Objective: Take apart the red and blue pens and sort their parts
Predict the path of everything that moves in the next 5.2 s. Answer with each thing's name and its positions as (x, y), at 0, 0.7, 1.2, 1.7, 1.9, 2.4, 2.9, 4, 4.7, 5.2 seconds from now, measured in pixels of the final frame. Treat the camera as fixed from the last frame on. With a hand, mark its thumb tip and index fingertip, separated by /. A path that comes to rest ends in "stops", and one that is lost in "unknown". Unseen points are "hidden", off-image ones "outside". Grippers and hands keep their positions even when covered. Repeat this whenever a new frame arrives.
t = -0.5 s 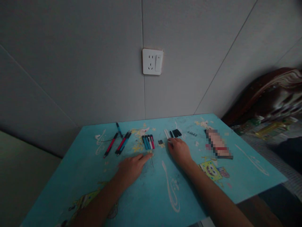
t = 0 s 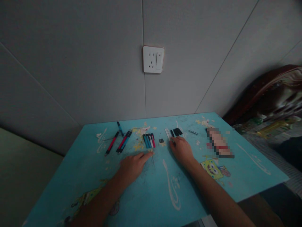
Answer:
red pen barrel: hidden hidden hidden hidden hidden (152, 157) (151, 158) (140, 156) (140, 158) (141, 155)
left hand: (142, 160)/(152, 153) (143, 160)/(152, 153) (143, 160)/(152, 153) (144, 160)/(152, 152) (146, 159)/(150, 146) (148, 160)/(152, 151) (148, 160)/(150, 155) (139, 147)/(139, 145) (142, 148)/(141, 146) (140, 146)/(141, 144)
right hand: (171, 141)/(171, 141) (171, 141)/(171, 139) (172, 141)/(171, 138) (172, 141)/(172, 140) (170, 142)/(168, 138) (155, 159)/(153, 156) (153, 161)/(152, 159) (188, 135)/(187, 134) (203, 142)/(202, 140) (151, 166)/(147, 157)

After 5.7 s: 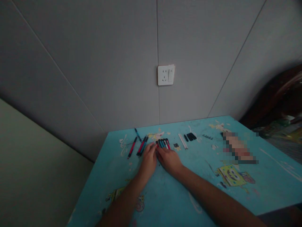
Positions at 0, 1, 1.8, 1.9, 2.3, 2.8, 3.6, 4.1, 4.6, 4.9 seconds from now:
left hand: (154, 151)/(159, 145) (160, 154)/(163, 147) (159, 155)/(162, 148) (159, 155)/(162, 148) (159, 155)/(162, 148) (161, 154)/(163, 147) (163, 153)/(164, 148) (147, 149)/(148, 146) (145, 149)/(144, 147) (146, 149)/(145, 148)
right hand: (160, 154)/(157, 150) (164, 153)/(164, 152) (165, 151)/(165, 152) (165, 152)/(165, 152) (164, 151)/(165, 152) (167, 151)/(167, 151) (169, 150)/(168, 149) (168, 151)/(167, 149) (167, 152)/(166, 151) (168, 152)/(165, 151)

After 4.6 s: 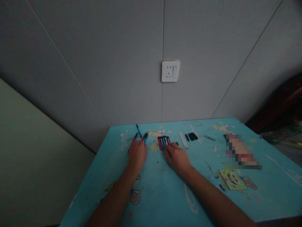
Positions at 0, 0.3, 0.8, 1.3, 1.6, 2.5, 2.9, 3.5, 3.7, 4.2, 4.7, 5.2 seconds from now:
blue pen barrel: (145, 139) (146, 141) (146, 142) (160, 146) (164, 147) (172, 150) (172, 149) (167, 150) stops
black pen grip: (147, 136) (148, 136) (151, 137) (166, 144) (166, 146) (166, 149) stops
small pen tip cone: hidden (150, 134) (153, 134) hidden hidden (172, 147) (172, 146) (221, 138) (218, 140) (215, 140) stops
left hand: (145, 145)/(144, 143) (146, 145)/(145, 144) (147, 146)/(146, 145) (156, 149)/(158, 146) (157, 153)/(158, 147) (158, 156)/(161, 150) (157, 154)/(159, 150) (158, 155)/(160, 152) stops
right hand: (167, 150)/(165, 148) (167, 150)/(165, 149) (167, 149)/(164, 148) (171, 142)/(171, 150) (170, 143)/(171, 151) (171, 145)/(169, 146) (172, 145)/(170, 144) (222, 138)/(221, 139) (220, 141)/(219, 142) (217, 141)/(215, 141) (215, 141)/(214, 140) (214, 140)/(214, 139)

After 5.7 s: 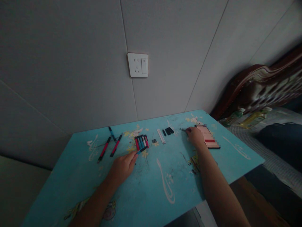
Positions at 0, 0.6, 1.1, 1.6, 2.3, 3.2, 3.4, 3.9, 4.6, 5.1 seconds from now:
blue pen barrel: (138, 152) (138, 152) (138, 152) (139, 152) (139, 152) (144, 160) (143, 160) (140, 158) stops
black pen grip: (143, 149) (143, 149) (143, 149) (144, 149) (144, 149) hidden hidden (145, 156) stops
left hand: (136, 157)/(137, 154) (136, 157)/(138, 154) (136, 157)/(138, 154) (136, 157)/(138, 155) (136, 157)/(138, 155) (141, 163)/(143, 158) (140, 162)/(140, 164) (138, 161)/(136, 163) stops
right hand: (188, 131)/(187, 131) (188, 132)/(187, 131) (188, 132)/(188, 130) (188, 132)/(188, 132) (188, 132)/(189, 130) (149, 158)/(151, 162) (146, 161)/(150, 162) (146, 158)/(145, 155) (146, 161)/(143, 157) (145, 161)/(144, 155)

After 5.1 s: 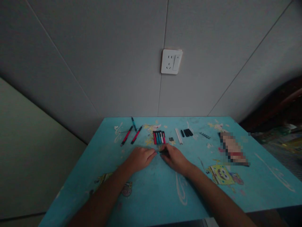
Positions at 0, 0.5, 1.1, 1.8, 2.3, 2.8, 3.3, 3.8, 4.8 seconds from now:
black pen grip: (163, 151) (172, 148) (178, 148) (182, 140) (181, 141) (179, 142) (183, 139) (196, 131) hidden
white ink refill: hidden (163, 150) (162, 150) (160, 140) (161, 142) (162, 143) stops
left hand: (155, 154)/(153, 157) (154, 154)/(160, 149) (154, 153)/(159, 149) (150, 147)/(154, 141) (151, 148)/(155, 142) stops
right hand: (162, 156)/(161, 150) (170, 150)/(168, 149) (172, 150)/(170, 149) (179, 139)/(180, 140) (178, 140)/(178, 140) (176, 140)/(176, 138) (180, 137)/(179, 137) (198, 133)/(196, 129) (188, 136)/(184, 130)

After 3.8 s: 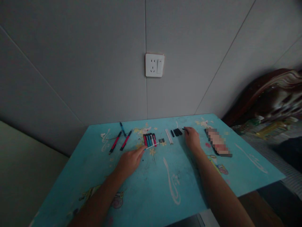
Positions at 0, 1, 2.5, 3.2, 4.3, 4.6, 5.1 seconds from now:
blue pen barrel: hidden hidden (145, 147) (145, 148) (145, 150) (144, 149) (150, 158)
white ink refill: (153, 146) (154, 146) (170, 136) stops
left hand: (142, 153)/(146, 147) (143, 153)/(147, 147) (143, 152)/(146, 144) (144, 153)/(147, 145) (144, 154)/(146, 149) (143, 153)/(146, 147) (149, 161)/(150, 157)
right hand: (187, 132)/(184, 127) (177, 135)/(173, 130) (175, 139)/(174, 138) (175, 139)/(174, 136) (174, 139)/(173, 139) (173, 138)/(172, 137) (153, 161)/(150, 157)

